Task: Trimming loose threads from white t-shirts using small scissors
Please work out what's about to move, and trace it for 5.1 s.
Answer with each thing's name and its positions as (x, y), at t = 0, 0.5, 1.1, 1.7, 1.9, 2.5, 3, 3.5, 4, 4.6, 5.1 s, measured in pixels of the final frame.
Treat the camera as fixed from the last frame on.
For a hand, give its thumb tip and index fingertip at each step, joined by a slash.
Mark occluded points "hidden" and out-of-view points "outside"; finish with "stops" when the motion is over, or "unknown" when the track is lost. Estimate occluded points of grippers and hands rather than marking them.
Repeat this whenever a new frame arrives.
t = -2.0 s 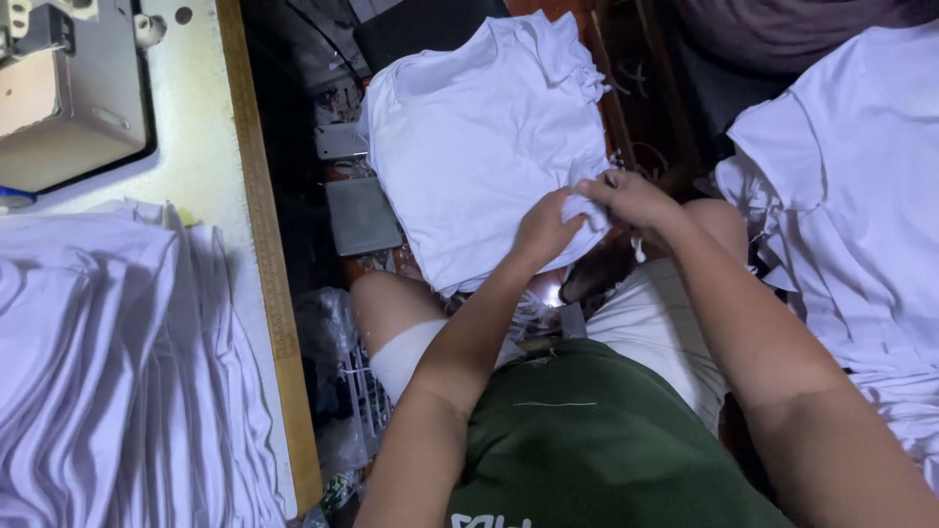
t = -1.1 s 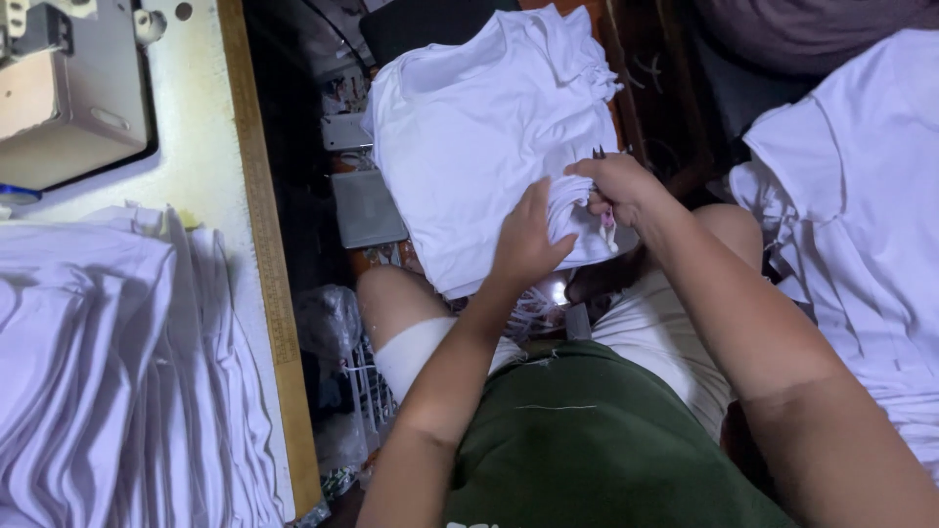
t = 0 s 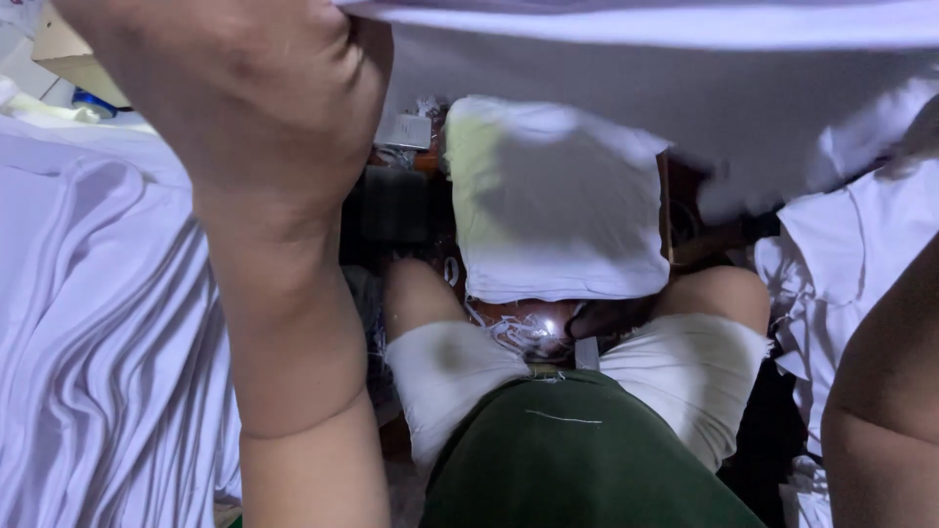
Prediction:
stack of white t-shirts: (646, 66) (658, 115) (564, 184) (562, 185) (560, 186) (554, 176) (547, 179) (538, 177) (539, 179) (539, 180) (544, 185)
small thread scissors: (722, 95) (845, 173) (617, 308) (594, 287) (602, 266) (591, 247) (586, 268) (593, 259) (581, 264) (600, 256) (562, 290)
left hand: (321, 110)/(324, 86) (434, 54)/(438, 22) (497, 282)/(497, 285) (546, 299)/(549, 308) (566, 283)/(572, 284) (560, 261)/(561, 280) (560, 267)/(565, 277) (557, 257)/(557, 275) (559, 262)/(562, 277) (560, 264)/(564, 278) (476, 200)/(476, 194)
right hand: (849, 55)/(845, 69) outside/(938, 91) (593, 304)/(593, 321) (582, 290)/(580, 291) (585, 273)/(585, 284) (589, 243)/(578, 235) (570, 263)/(571, 252) (584, 264)/(590, 253) (578, 274)/(587, 260) (593, 263)/(597, 253) (561, 295)/(563, 281)

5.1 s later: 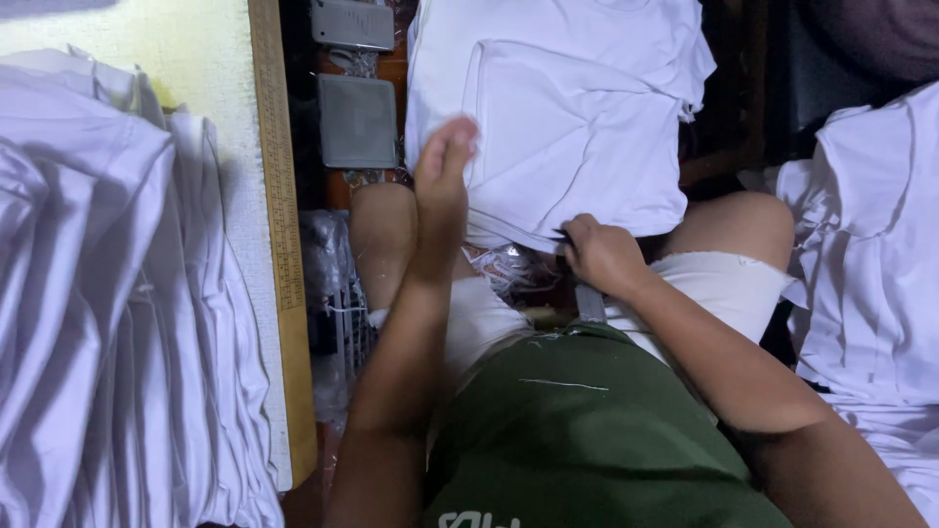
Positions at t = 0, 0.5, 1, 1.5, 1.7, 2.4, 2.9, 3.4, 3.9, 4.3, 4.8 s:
small thread scissors: (565, 238) (585, 179) (620, 198) (619, 202) (611, 221) (597, 216) (572, 236) (594, 194) (583, 218) (576, 174) (586, 163)
left hand: (468, 139)/(466, 129) (595, 243)/(581, 233) (572, 207)/(571, 230) (573, 207)/(569, 231) (572, 207)/(568, 231) (577, 214)/(573, 237) (491, 144)/(475, 118) (557, 224)/(560, 222) (525, 202)/(533, 208) (577, 230)/(563, 207) (576, 217)/(565, 219)
right hand: (564, 244)/(565, 226) (574, 194)/(595, 210) (600, 202)/(594, 192) (615, 207)/(609, 196) (608, 230)/(613, 212) (594, 222)/(601, 217) (563, 255)/(580, 235) (586, 208)/(590, 222) (572, 225)/(568, 225) (567, 185)/(582, 208) (571, 179)/(577, 197)

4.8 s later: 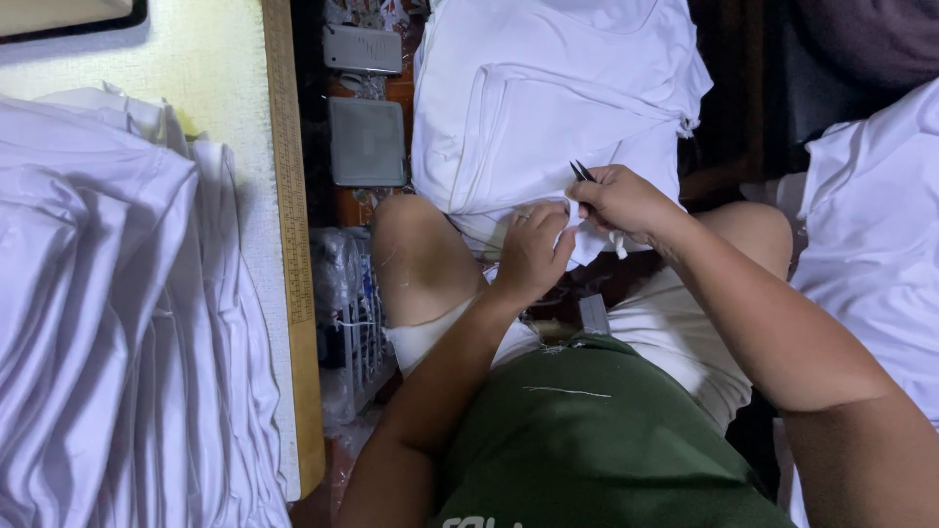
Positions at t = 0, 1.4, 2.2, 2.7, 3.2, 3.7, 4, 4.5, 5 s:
small thread scissors: (584, 176) (591, 227) (561, 250) (589, 194) (623, 211) (625, 216) (615, 237) (600, 231) (601, 233)
left hand: (576, 228)/(565, 230) (557, 218)/(554, 236) (474, 172)/(471, 152) (586, 242)/(580, 227) (571, 211)/(568, 231) (576, 225)/(574, 241) (566, 211)/(560, 229) (564, 211)/(567, 221) (565, 210)/(562, 230)
right hand: (570, 192)/(576, 208) (587, 237)/(593, 221) (563, 263)/(567, 241) (575, 203)/(591, 223) (598, 213)/(597, 199) (611, 213)/(608, 203) (610, 246)/(617, 231) (593, 240)/(599, 226) (597, 243)/(602, 231)

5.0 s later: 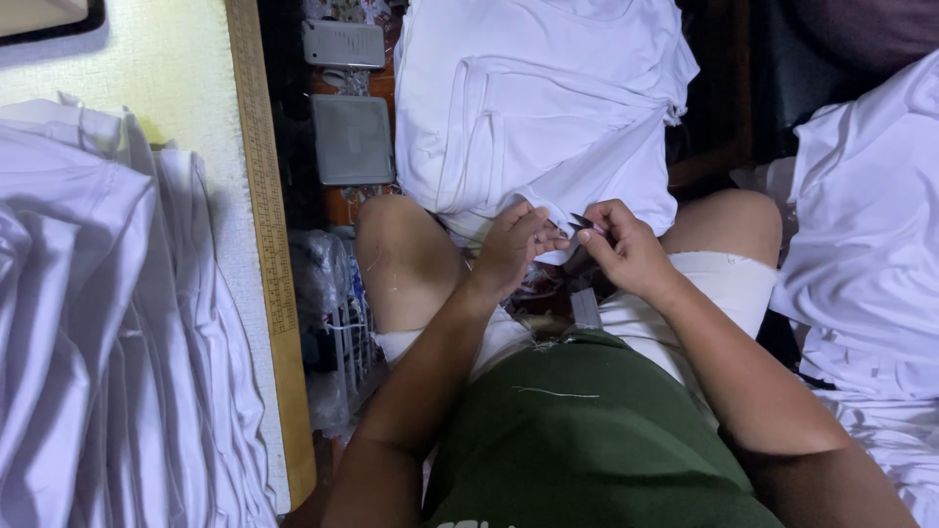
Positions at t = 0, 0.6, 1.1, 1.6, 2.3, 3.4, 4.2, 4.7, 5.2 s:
small thread scissors: (588, 224) (583, 222) (588, 224) (590, 222) (536, 249) (550, 177) (539, 186) (593, 237) (588, 227)
left hand: (549, 203)/(547, 223) (553, 209)/(550, 230) (557, 211)/(553, 233) (555, 214)/(552, 234) (467, 164)/(472, 155) (551, 226)/(538, 216) (551, 227)/(538, 247) (556, 227)/(546, 242) (547, 229)/(540, 245)
right hand: (584, 235)/(589, 222) (581, 232)/(587, 222) (583, 235)/(591, 221) (585, 231)/(590, 222) (545, 265)/(544, 245) (540, 201)/(542, 201) (531, 201)/(531, 205) (567, 240)/(568, 228) (586, 236)/(586, 225)

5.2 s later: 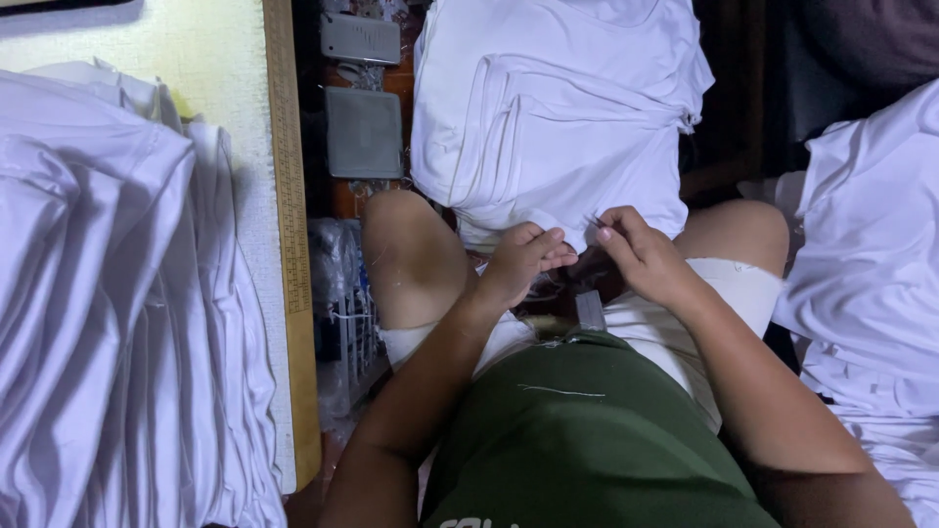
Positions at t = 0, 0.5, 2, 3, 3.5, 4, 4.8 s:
small thread scissors: (603, 226) (591, 242) (584, 238) (584, 238) (584, 231) (581, 224) (580, 239)
right hand: (601, 234)/(601, 224) (588, 250)/(592, 237) (580, 252)/(590, 236) (581, 251)/(594, 237) (584, 241)/(594, 235) (570, 232)/(571, 229) (575, 250)/(585, 233)

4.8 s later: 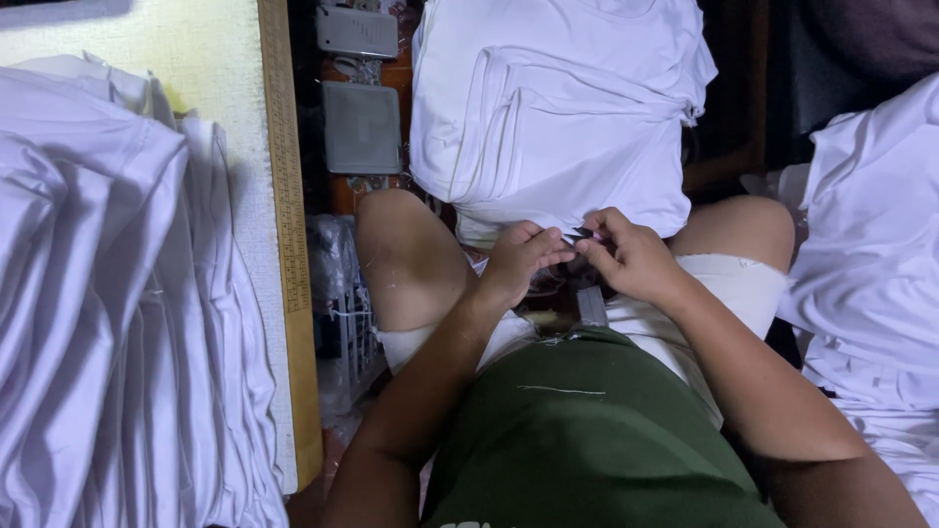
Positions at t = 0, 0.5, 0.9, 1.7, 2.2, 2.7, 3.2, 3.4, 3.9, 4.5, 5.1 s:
small thread scissors: (582, 235) (581, 228) (574, 231) (571, 225) (562, 224) (569, 227) (577, 200) (576, 207) (601, 241) (607, 230) (543, 235)
left hand: (559, 224)/(552, 239) (559, 227)/(558, 239) (558, 233)/(559, 243) (560, 235)/(565, 245) (559, 239)/(562, 251) (561, 240)/(563, 252) (558, 236)/(560, 250) (557, 240)/(558, 255) (555, 229)/(553, 241) (585, 258)/(574, 258) (473, 134)/(474, 132)
right hand: (578, 246)/(588, 229) (578, 242)/(588, 229) (574, 241)/(583, 230) (574, 237)/(583, 231) (564, 237)/(573, 234) (570, 236)/(580, 234) (562, 215)/(568, 198) (562, 215)/(563, 219) (579, 257)/(585, 225) (588, 231)/(586, 233) (550, 253)/(553, 233)

